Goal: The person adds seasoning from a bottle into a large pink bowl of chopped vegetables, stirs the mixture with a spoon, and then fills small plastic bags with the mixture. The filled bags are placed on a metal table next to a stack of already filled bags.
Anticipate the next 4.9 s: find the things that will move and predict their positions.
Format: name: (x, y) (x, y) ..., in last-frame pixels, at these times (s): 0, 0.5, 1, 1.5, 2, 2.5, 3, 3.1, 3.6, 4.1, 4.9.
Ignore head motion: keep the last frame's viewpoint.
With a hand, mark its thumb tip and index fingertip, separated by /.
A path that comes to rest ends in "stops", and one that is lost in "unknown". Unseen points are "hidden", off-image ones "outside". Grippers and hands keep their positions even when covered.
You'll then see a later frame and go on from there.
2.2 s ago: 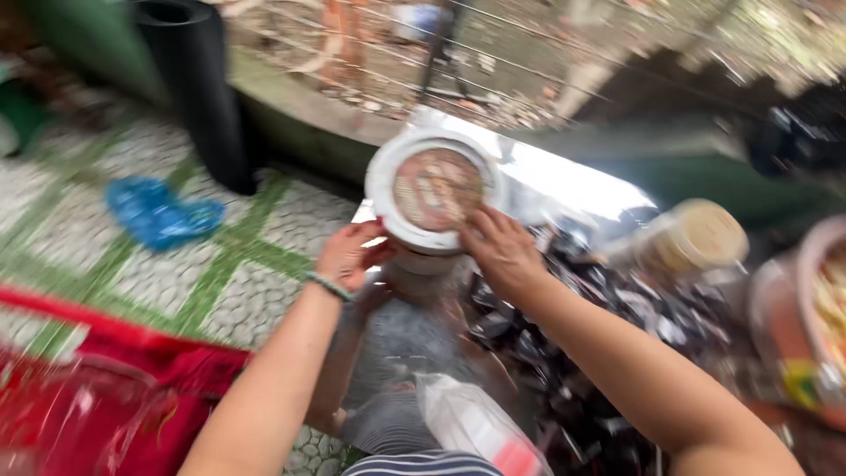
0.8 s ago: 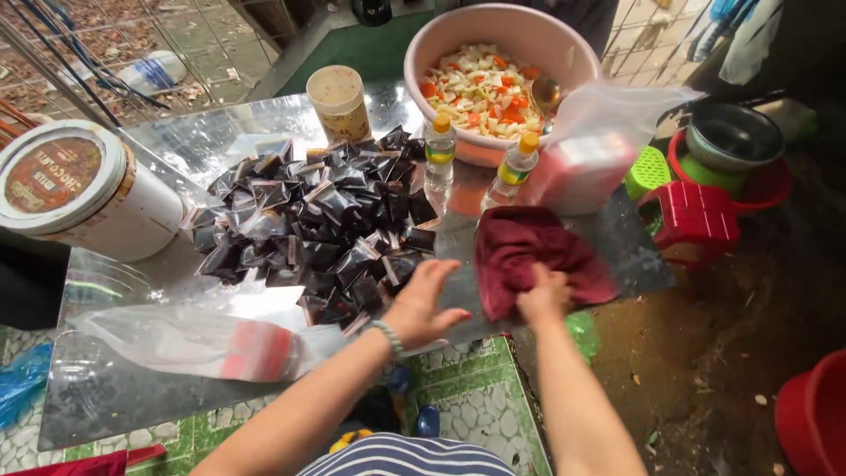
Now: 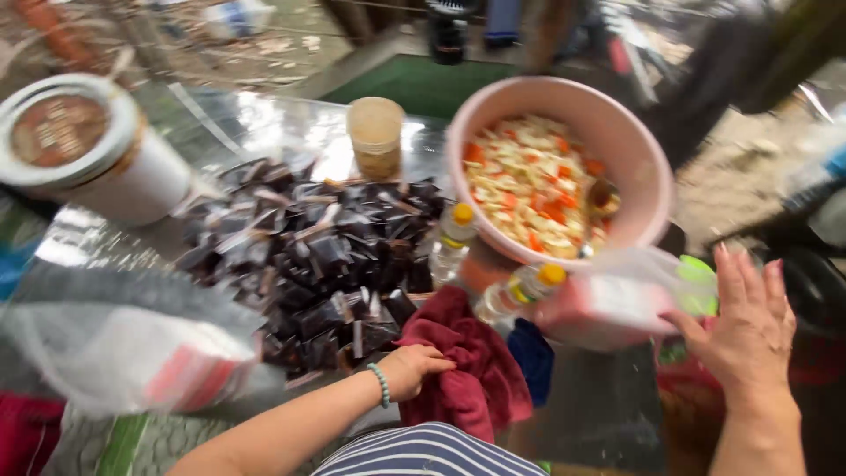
dark red cloth: (463, 364) (399, 352) stops
clear pack of red-striped zip bags: (615, 301) (365, 268) (187, 245) (53, 227) (98, 238) stops
wooden-handled knife: hidden hidden hidden hidden (576, 312) (567, 304) (635, 383) (710, 339) (695, 70) (641, 43) (641, 65)
clear bottle with yellow cap: (518, 292) (518, 292) (518, 292) (518, 292) (518, 292) (518, 292) (518, 292) (518, 292) (518, 292) (518, 292) (470, 298)
large pink bowl of chopped vegetables: (558, 172) (558, 172) (558, 172) (558, 172) (558, 172) (558, 172) (558, 172) (558, 172) (558, 172) (558, 172) (539, 201)
left hand: (421, 376)/(448, 362) (297, 412)/(289, 377) (272, 441)/(262, 411) (253, 456)/(243, 429) (321, 362)/(323, 343) (485, 345)/(461, 284) (480, 354)/(449, 300) (476, 366)/(453, 312) (481, 367)/(462, 318) (468, 362)/(457, 321) (480, 309)/(462, 289)

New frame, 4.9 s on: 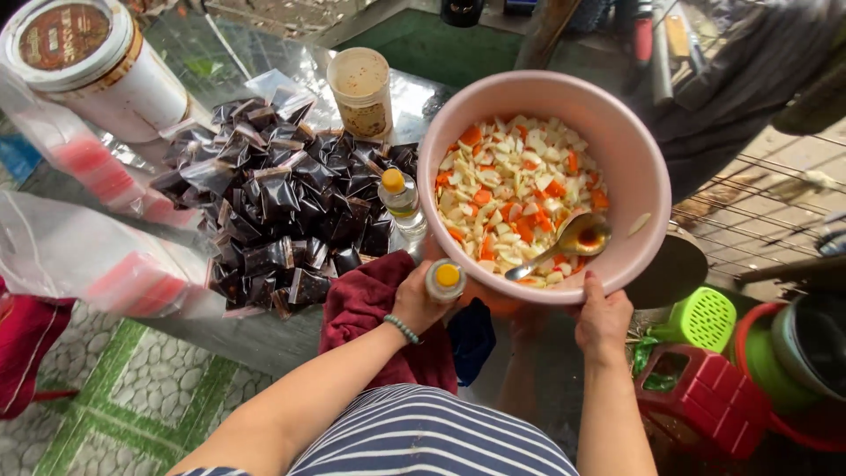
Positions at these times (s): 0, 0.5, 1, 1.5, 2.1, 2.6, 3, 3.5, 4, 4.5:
clear bottle with yellow cap: (444, 282) (393, 285) (466, 338) (618, 317) (613, 308) (614, 279) (640, 262) (627, 278) (611, 262) (650, 294)
large pink bowl of chopped vegetables: (543, 188) (570, 252) (551, 268) stops
left hand: (459, 294)/(441, 272) (427, 302)/(409, 267) (465, 339)/(462, 237) (609, 230)/(560, 242) (613, 236)/(578, 241) (627, 204)/(579, 202) (586, 197)/(561, 222) (600, 206)/(565, 216) (567, 198)/(539, 199) (468, 192)/(470, 197)
right hand: (592, 272)/(586, 271) (608, 356)/(653, 363) (449, 376)/(457, 319) (604, 347)/(628, 302) (590, 342)/(601, 308) (595, 307)/(608, 277) (655, 286)/(677, 265) (627, 303)/(658, 278) (635, 292)/(639, 275) (661, 288)/(666, 278)

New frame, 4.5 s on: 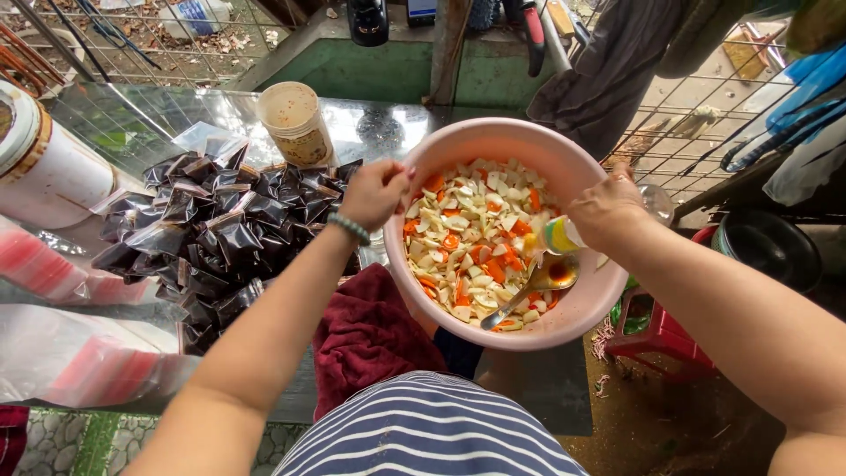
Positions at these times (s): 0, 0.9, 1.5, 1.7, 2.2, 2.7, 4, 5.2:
dark red cloth: (368, 337) (350, 333) (312, 351) (315, 368) (348, 338) stops
clear bottle with yellow cap: (588, 227) (569, 177) (556, 174) (550, 171) (637, 199) (654, 277) hidden hidden
clear bottle with yellow cap: (349, 200) (349, 200) (349, 200) (349, 200) (349, 200) (336, 192) (576, 237) (603, 257)
left hand: (412, 177)/(415, 183) (436, 375)/(429, 305) (364, 363)/(380, 329) (367, 340)/(364, 300) (389, 233)/(355, 193) (356, 172)/(337, 162) (528, 184)/(507, 214) (596, 186)/(562, 193)
right hand: (599, 224)/(601, 215) (593, 177)/(602, 176) (543, 159)/(550, 156) (568, 165)/(575, 166) (672, 220)/(676, 211) (682, 268)/(719, 263) (577, 267)/(593, 231) (580, 293)/(565, 265)

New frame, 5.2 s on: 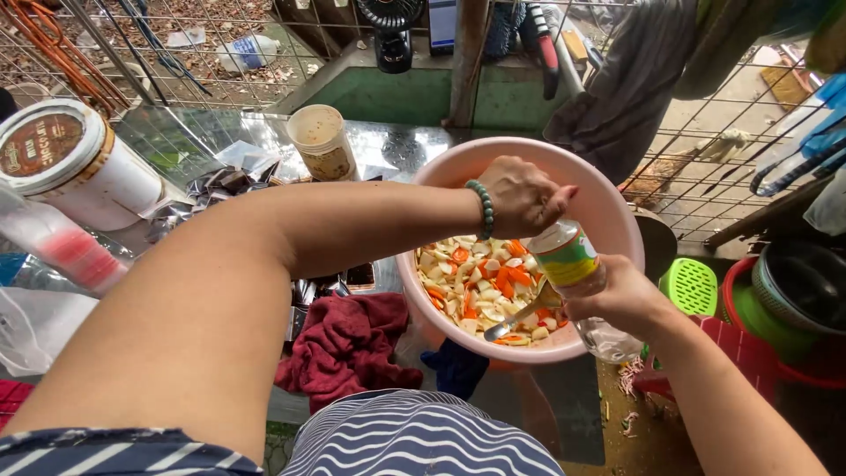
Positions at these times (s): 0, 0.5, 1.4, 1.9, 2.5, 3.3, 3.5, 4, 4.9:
clear bottle with yellow cap: (575, 271) (564, 265) (552, 262) (562, 261) (564, 254) (579, 251) (587, 244) (601, 233) (573, 196)
large pink bowl of chopped vegetables: (521, 249) (521, 249) (521, 249) (521, 249) (521, 249) (521, 249) (521, 249) (504, 266) (502, 261)
left hand: (579, 205)/(552, 212) (529, 213)/(514, 228) (505, 225)/(498, 234) (566, 189)/(534, 203) (513, 229)/(504, 244) (525, 224)/(518, 241) (525, 220)/(510, 231) (520, 172)/(508, 184) (397, 241)/(389, 224)
right hand: (571, 311)/(559, 283) (576, 291)/(596, 260) (570, 284)/(586, 259) (559, 287)/(554, 267) (591, 247)/(593, 233) (594, 261)/(610, 237) (603, 227)/(601, 210) (609, 236)/(615, 233) (570, 194)/(574, 193)

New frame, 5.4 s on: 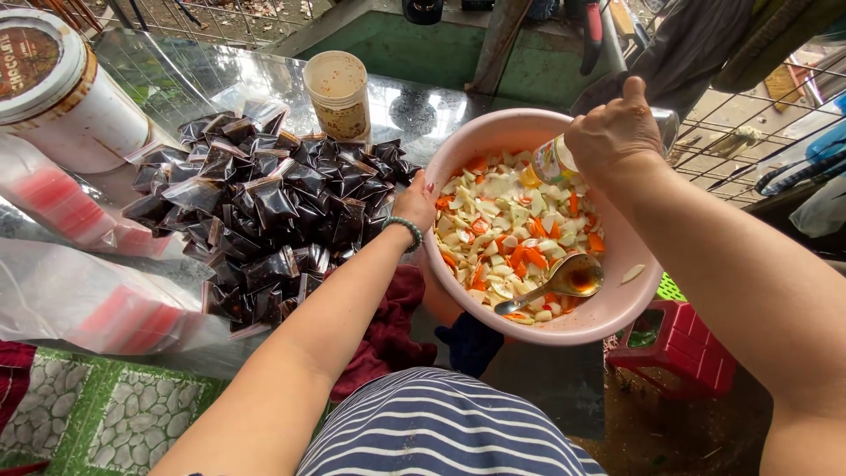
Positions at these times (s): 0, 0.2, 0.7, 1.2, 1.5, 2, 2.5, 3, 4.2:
dark red cloth: (390, 331) (390, 331) (390, 331) (390, 331) (368, 333) (359, 319) (374, 333) (375, 381) (398, 323)
clear bottle with yellow cap: (588, 148) (597, 135) (654, 152) (674, 175) (667, 173) (668, 235) (670, 315) hidden hidden
large pink bowl of chopped vegetables: (545, 226) (544, 228) (542, 223) (540, 228) (534, 227) (534, 227) (534, 227) (534, 227) (520, 225)
large metal spoon: (564, 280) (564, 280) (564, 280) (564, 280) (564, 280) (564, 280) (564, 280) (564, 280) (602, 223)
left hand: (429, 189)/(423, 172) (425, 192)/(419, 171) (424, 190)/(418, 169) (412, 211)/(412, 191) (377, 303)/(360, 266) (357, 346)/(337, 290) (349, 303)/(350, 293) (388, 380)/(380, 348) (426, 246)/(416, 229)
right hand: (597, 143)/(604, 141) (609, 130)/(614, 132) (660, 154)/(665, 150) (669, 177)/(677, 181) (660, 172)/(668, 170) unknown

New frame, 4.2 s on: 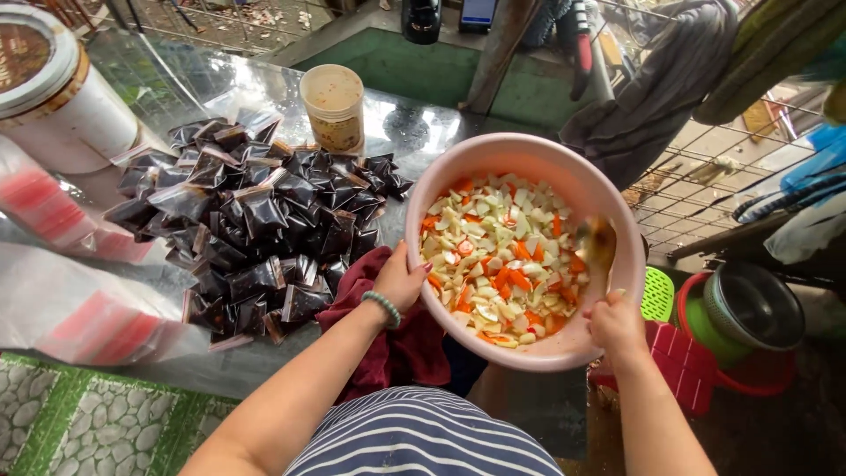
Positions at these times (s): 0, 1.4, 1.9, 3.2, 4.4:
large metal spoon: (599, 254) (521, 303) (557, 214) (577, 327) (526, 271)
left hand: (429, 264)/(420, 247) (413, 221)/(405, 198) stops
right hand: (597, 303)/(595, 297) (537, 320)/(535, 321) (597, 245)/(575, 218) (593, 342)/(580, 334) (591, 305)/(565, 281)

